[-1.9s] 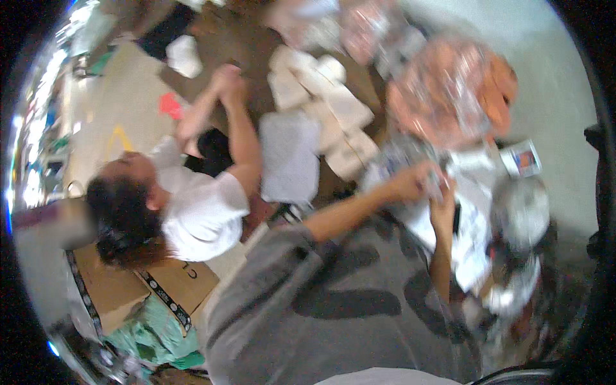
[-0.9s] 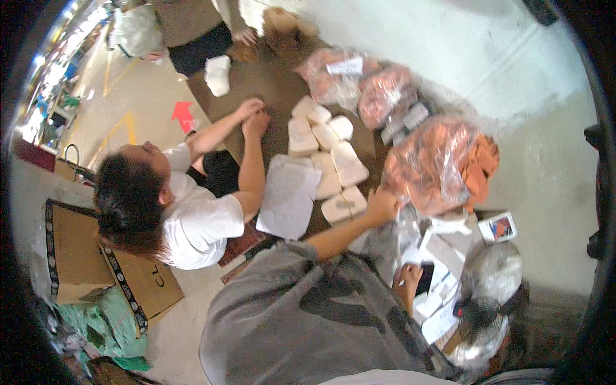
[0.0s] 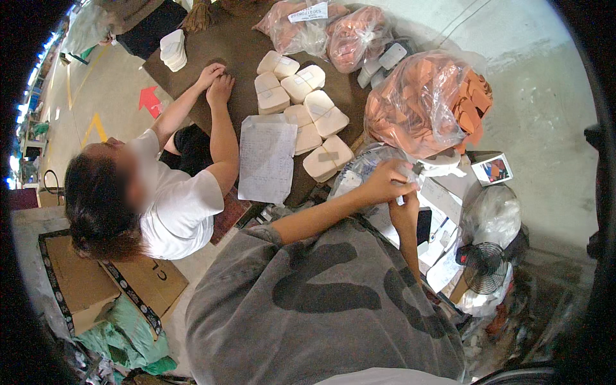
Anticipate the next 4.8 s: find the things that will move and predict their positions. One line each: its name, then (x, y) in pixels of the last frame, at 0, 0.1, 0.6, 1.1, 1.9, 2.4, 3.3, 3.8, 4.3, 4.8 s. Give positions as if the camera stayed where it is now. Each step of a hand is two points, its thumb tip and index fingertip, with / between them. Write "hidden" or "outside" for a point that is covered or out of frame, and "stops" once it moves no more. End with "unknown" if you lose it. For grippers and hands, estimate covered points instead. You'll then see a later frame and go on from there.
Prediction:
clear plastic bag with blue lettering: (373, 168) (373, 169) (377, 171) (375, 170) (371, 176) (444, 186) (450, 167) (439, 168) stops
banded stack of cream pads: (328, 158) (328, 158) (328, 158) (328, 158) (328, 158) (328, 158) (328, 158) (328, 159) (336, 160) (335, 146)
left hand: (410, 189)/(414, 179) (408, 194)/(411, 184) (400, 193)/(397, 185) (397, 186)/(393, 185) (275, 170)/(275, 152) (270, 187)/(268, 171) (273, 187)/(270, 170) (279, 189)/(271, 168) stops
right hand: (393, 190)/(396, 183) (400, 185)/(397, 186) (404, 190)/(414, 188) (400, 191)/(404, 191) (377, 189)/(385, 183) (471, 180)/(474, 178) (424, 172)/(427, 167) (340, 165)/(353, 149) (350, 162)/(359, 152) (351, 143)/(356, 126)

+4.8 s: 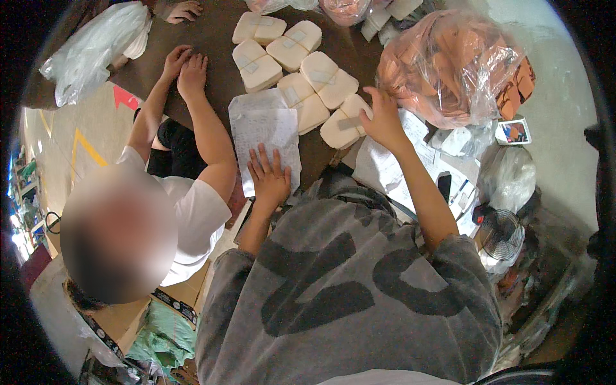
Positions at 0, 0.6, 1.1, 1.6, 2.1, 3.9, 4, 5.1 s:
banded stack of cream pads: (256, 64) (245, 64) (228, 70) stops
banded stack of cream pads: (259, 27) (259, 27) hidden hidden hidden hidden hidden (318, 79)
right hand: (363, 110)/(367, 89) (267, 75)/(263, 65) (249, 85)/(235, 73) (247, 61)/(244, 39) (261, 37)/(271, 20) (332, 43)/(329, 41) (336, 47)/(333, 43) (342, 82)/(339, 74)

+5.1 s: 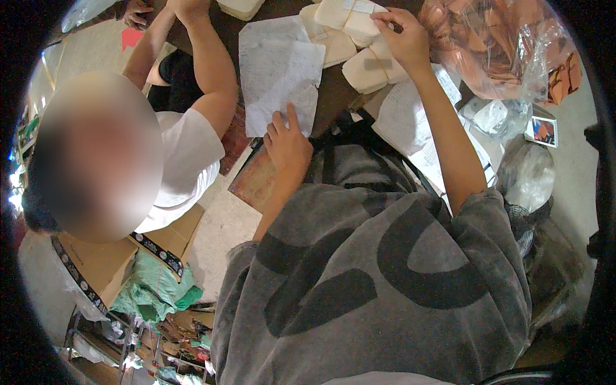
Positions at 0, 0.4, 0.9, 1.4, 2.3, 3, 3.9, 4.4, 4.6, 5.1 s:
banded stack of cream pads: (348, 13) outside (382, 35) (398, 38) (398, 37) (397, 38) (396, 38) (399, 37) stops
right hand: (376, 21)/(374, 13) (375, 8)/(374, 2) (401, 56)/(409, 45) (405, 59)/(404, 48) (405, 59)/(405, 46) (405, 58)/(405, 48) (404, 59)/(405, 47) (407, 58)/(405, 46) stops

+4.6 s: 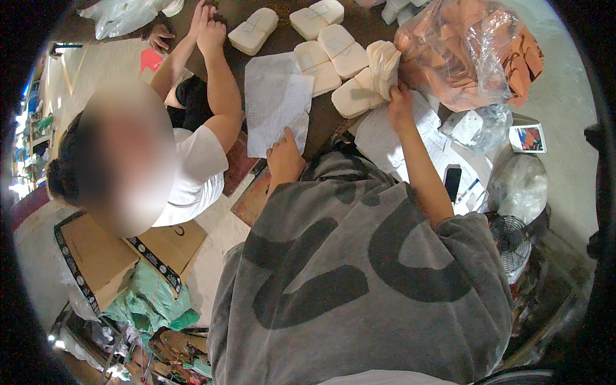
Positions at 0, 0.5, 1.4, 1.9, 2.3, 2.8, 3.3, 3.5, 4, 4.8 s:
banded stack of cream pads: (383, 67) (386, 67) (386, 68) (386, 68) (386, 69) (388, 68) (387, 68) (388, 68) (393, 72) (407, 91)
left hand: (295, 156)/(284, 130) (290, 153)/(284, 129) (288, 148)/(284, 126) (285, 140)/(285, 111) (283, 138)/(286, 111) (287, 142)/(294, 112) stops
right hand: (389, 87)/(390, 76) (391, 85)/(391, 73) (392, 86)/(392, 75) (391, 86)/(390, 75) (392, 85)/(392, 76) (393, 86)/(393, 75) (393, 85)/(393, 75) (393, 85)/(394, 75) (396, 90)/(396, 79) (393, 109)/(399, 97)

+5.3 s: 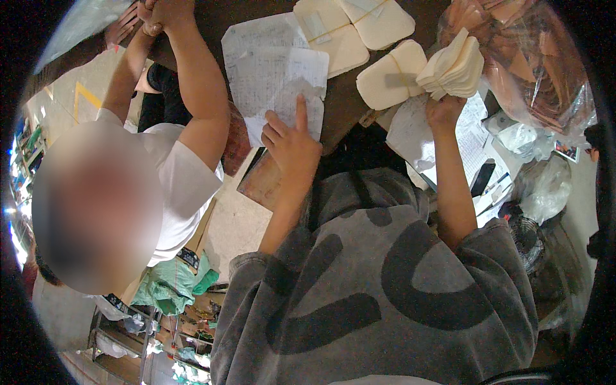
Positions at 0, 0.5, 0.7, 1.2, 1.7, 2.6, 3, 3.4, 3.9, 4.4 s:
left hand: (303, 133)/(299, 95) (302, 130)/(299, 94) (303, 131)/(299, 95) (302, 131)/(299, 93) (303, 130)/(298, 93) (304, 130)/(299, 95) (302, 131)/(268, 96) (302, 131)/(268, 94) (302, 129)/(273, 95) (301, 131)/(286, 93)
right hand: (433, 90)/(438, 74) (431, 84)/(438, 71) (434, 79)/(440, 68) (436, 76)/(438, 67) (447, 77)/(445, 65) (433, 78)/(437, 68) (433, 81)/(438, 69) (435, 84)/(438, 72) (434, 81)/(440, 69) (429, 80)/(441, 66)

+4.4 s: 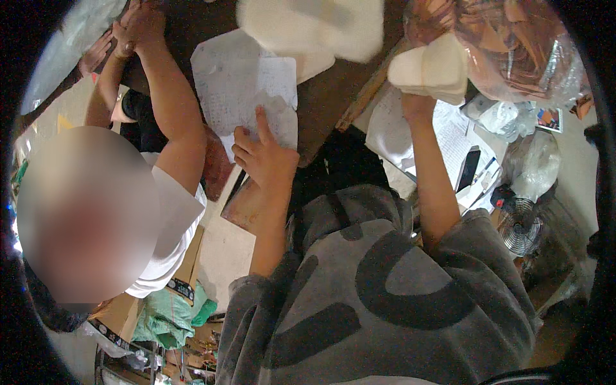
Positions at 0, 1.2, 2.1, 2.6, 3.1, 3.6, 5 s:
banded stack of cream pads: (429, 70) (378, 61) (376, 57) (376, 57) (375, 56) outside outside
right hand: (401, 77)/(412, 61) (406, 74)/(402, 58) (406, 71)/(403, 55) (405, 71)/(403, 54) (405, 69)/(403, 53) (388, 18)/(388, 1) outside

